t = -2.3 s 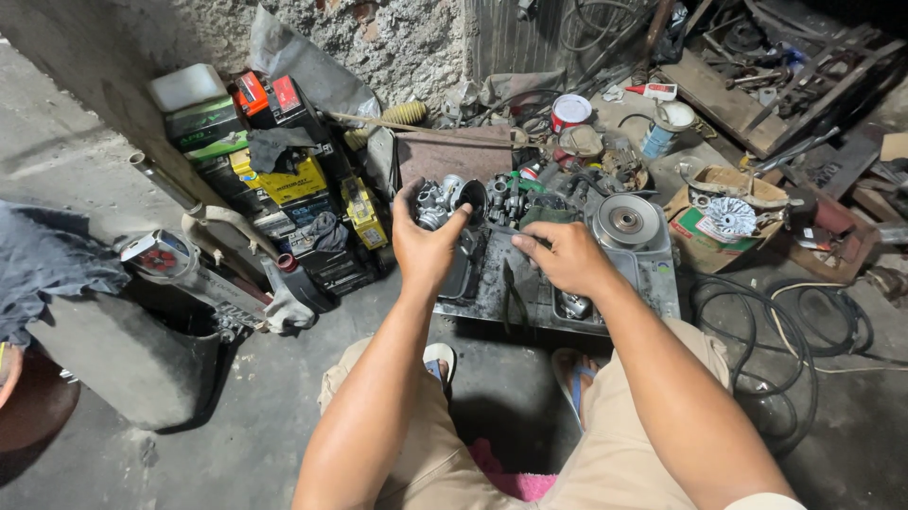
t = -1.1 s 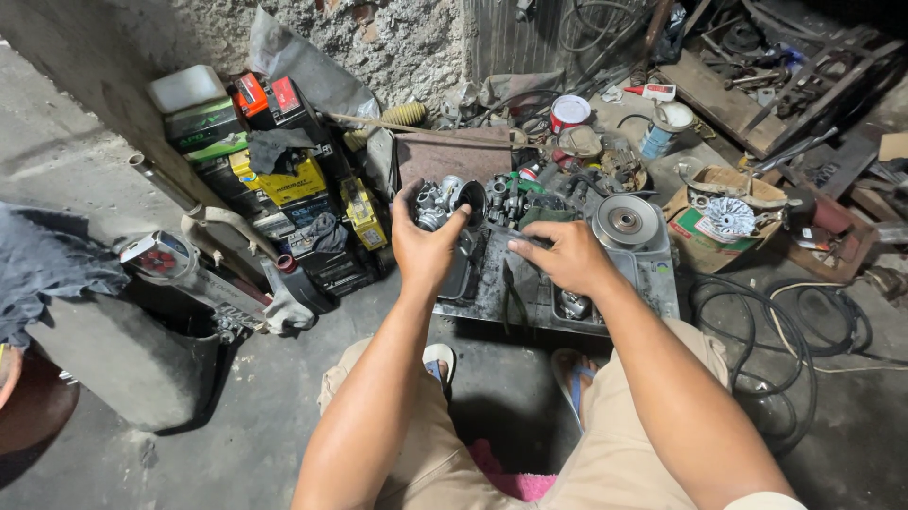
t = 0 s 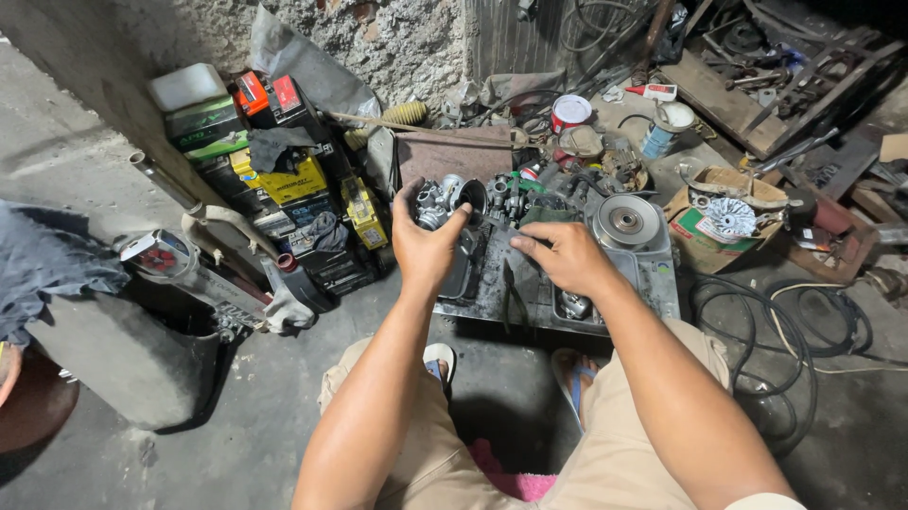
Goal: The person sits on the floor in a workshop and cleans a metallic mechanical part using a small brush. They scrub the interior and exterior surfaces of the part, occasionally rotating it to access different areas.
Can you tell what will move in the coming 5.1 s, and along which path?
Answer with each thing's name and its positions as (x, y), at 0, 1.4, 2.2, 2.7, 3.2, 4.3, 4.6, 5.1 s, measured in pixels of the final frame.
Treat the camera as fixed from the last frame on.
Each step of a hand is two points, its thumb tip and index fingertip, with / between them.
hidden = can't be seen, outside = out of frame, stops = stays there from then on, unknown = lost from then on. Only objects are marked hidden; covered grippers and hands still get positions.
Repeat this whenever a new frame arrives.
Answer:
small cleaning brush: (509, 231) (509, 226) (510, 226) (506, 229) (511, 227) (521, 215) (553, 178) (531, 181)
left hand: (469, 207)/(420, 179) (469, 208)/(420, 181) (469, 208)/(418, 180) (463, 205)/(411, 180) (472, 209)/(418, 178) (436, 189)/(418, 180) (423, 188)/(416, 186) (434, 187)/(427, 188)
right hand: (521, 243)/(520, 239) (521, 242)/(522, 241) (523, 238)/(521, 240) (517, 243)/(516, 241) (522, 236)/(523, 237) (535, 229)/(536, 228) (560, 199)/(548, 211) (536, 210)/(533, 213)

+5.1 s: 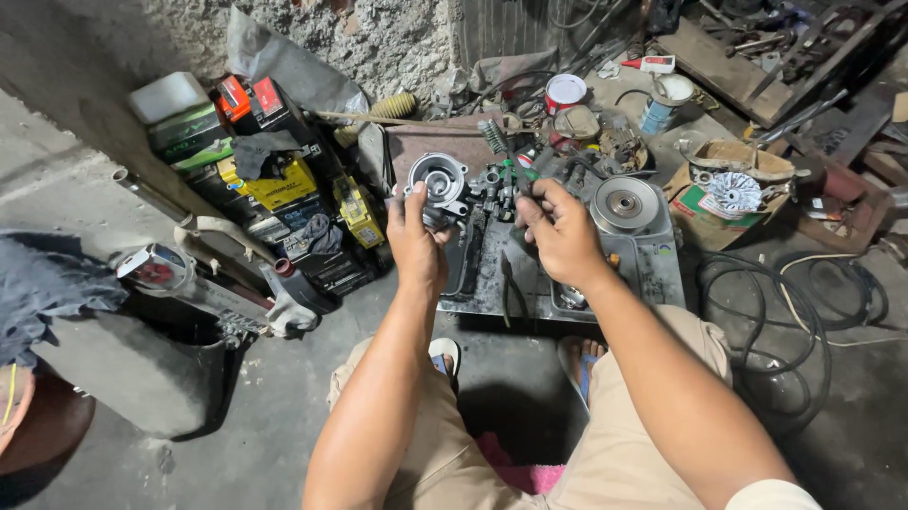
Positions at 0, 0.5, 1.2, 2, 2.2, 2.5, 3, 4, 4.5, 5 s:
silver metal carburetor: (438, 187) (456, 189) (484, 177) (487, 194) (475, 190) (430, 188) (418, 199) (397, 193) (398, 180) (395, 182)
small cleaning brush: (516, 171) (490, 178) (524, 189) (551, 199) (532, 192) (515, 148) (479, 211) (477, 232) (476, 249) (479, 271)
left hand: (419, 184)/(413, 185) (434, 178)/(435, 193) (470, 188)/(444, 177) (495, 209)/(468, 193) (491, 201)/(464, 196) (467, 201)/(403, 186) (453, 204)/(388, 198) (391, 182)/(399, 197) (396, 170)/(389, 185) (435, 197)/(366, 185)
right hand: (523, 200)/(520, 204) (485, 219)/(489, 199) (502, 198)/(506, 185) (511, 200)/(514, 194) (506, 205)/(515, 192) (524, 198)/(514, 190) (496, 224)/(494, 217) (497, 248)/(496, 236) (492, 266)/(494, 259) (499, 281)/(506, 282)

